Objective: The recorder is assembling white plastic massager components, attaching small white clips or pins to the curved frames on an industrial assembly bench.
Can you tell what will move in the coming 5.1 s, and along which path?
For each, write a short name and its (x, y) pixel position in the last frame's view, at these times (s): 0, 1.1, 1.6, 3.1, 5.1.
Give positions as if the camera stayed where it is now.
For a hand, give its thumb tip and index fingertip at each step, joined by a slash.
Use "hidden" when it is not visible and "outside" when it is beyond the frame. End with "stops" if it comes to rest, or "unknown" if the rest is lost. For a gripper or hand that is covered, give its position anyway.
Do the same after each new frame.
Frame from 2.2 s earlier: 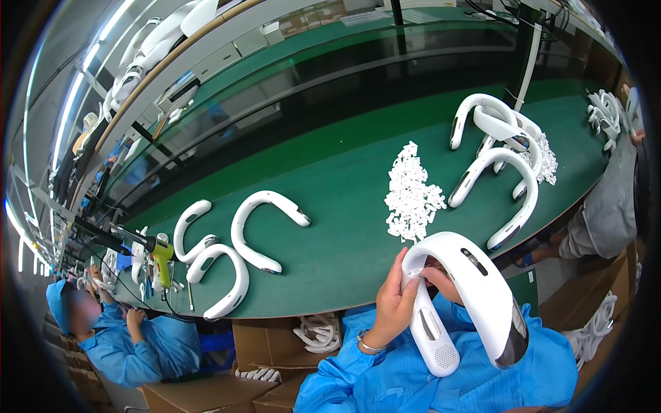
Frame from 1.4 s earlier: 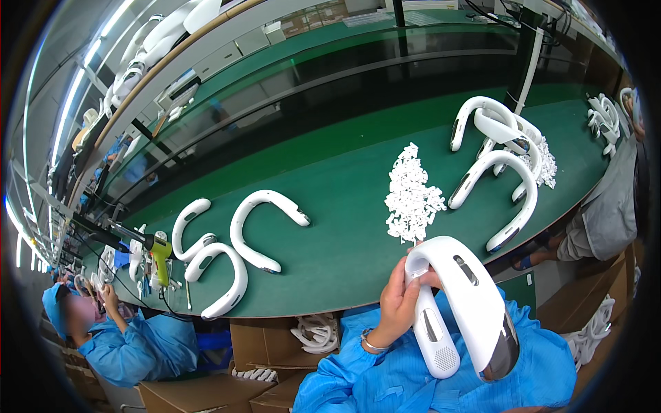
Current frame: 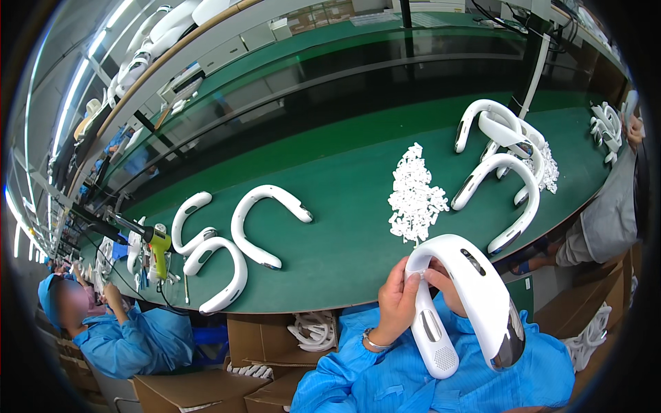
white curved neck massager: (452, 254) (353, 252) (381, 261) (450, 257) (564, 140)
small white plastic clip: hidden hidden (430, 233) (421, 274) hidden
left hand: (417, 274)/(412, 254) (368, 265)/(366, 257) (390, 273)/(389, 257) (417, 282)/(410, 256) (276, 255)/(255, 248)
right hand: (426, 283)/(427, 257) (447, 231)/(448, 223) (434, 238)/(433, 232) (428, 274)/(424, 253) (577, 167)/(574, 178)

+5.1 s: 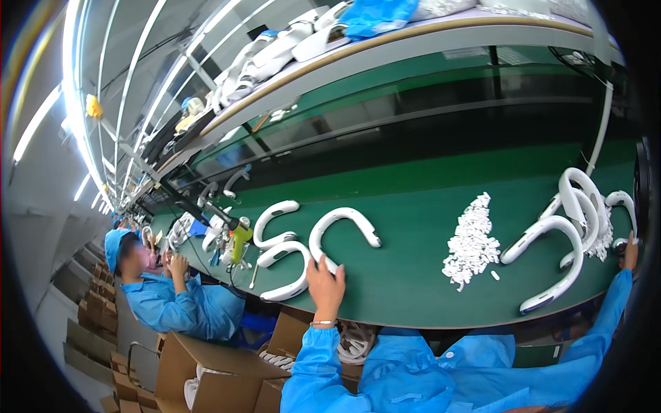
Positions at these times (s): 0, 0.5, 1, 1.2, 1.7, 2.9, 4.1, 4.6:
white curved neck massager: (626, 200) (605, 199) stops
white curved neck massager: (321, 224) (324, 239) (342, 230) (349, 223) (388, 236) (444, 268) hidden (624, 202)
white curved neck massager: (303, 251) (303, 251) (303, 251) (303, 251) (303, 251) (303, 251) (308, 256) (337, 247)
left hand: (340, 267)/(324, 257) (355, 290)/(350, 283) (348, 249)/(333, 244) (349, 242)/(341, 242) (400, 262)/(401, 251) (432, 287)/(428, 261) (293, 293)/(288, 278) (321, 299)/(320, 284)
right hand: (633, 232)/(628, 244) (413, 223)/(407, 196) (413, 228)/(414, 214) (452, 275)/(454, 265) (455, 257)/(452, 255) (442, 289)/(441, 277) unknown

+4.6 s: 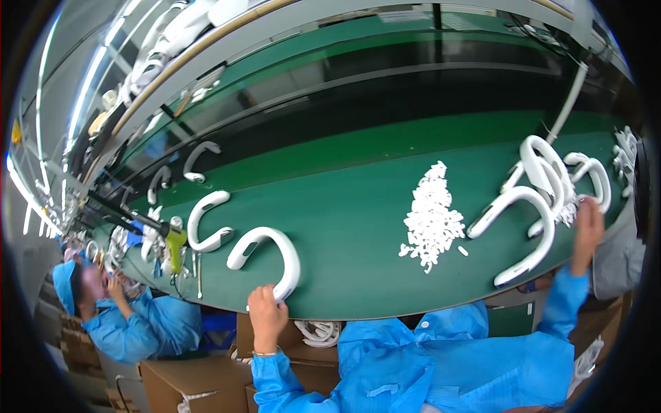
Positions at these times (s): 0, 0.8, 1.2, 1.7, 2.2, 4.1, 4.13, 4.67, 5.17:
white curved neck massager: (283, 242) (332, 239) (335, 245) (331, 245) (334, 285) (392, 293) (392, 294) (374, 298) (568, 204)
left hand: (279, 302)/(274, 287) (305, 284)/(306, 276) (343, 250)/(331, 243) (342, 285)/(334, 270) (359, 314)/(328, 296) (368, 314)/(358, 289) (368, 315)/(357, 289) (367, 303)/(359, 282) (397, 243)/(390, 211)
right hand: (587, 206)/(584, 200) (445, 249)/(442, 244) (448, 238)/(442, 233) (423, 240)/(418, 230) (365, 308)/(356, 302) (372, 311)/(372, 294) (372, 312)/(372, 294) (374, 307)/(368, 288) (563, 238)/(567, 221)

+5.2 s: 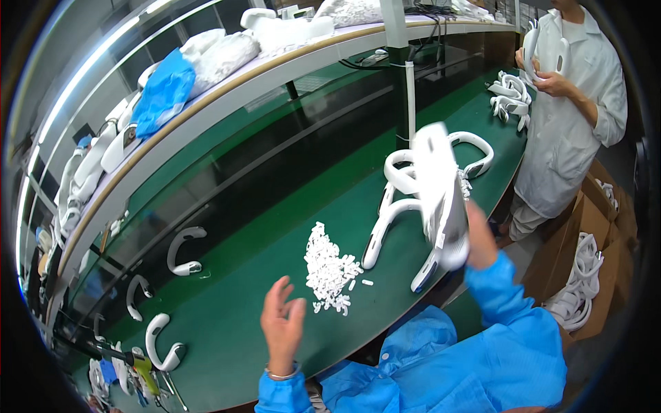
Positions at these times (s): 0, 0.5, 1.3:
white curved neck massager: (439, 191) (481, 135) (446, 141)
white curved neck massager: (176, 242) (176, 242) (191, 244)
left hand: (298, 304)/(280, 283) (207, 299)/(200, 299) (211, 272)/(210, 270)
right hand: (450, 218)/(447, 203) (499, 153)/(499, 155) (344, 268)/(341, 264)

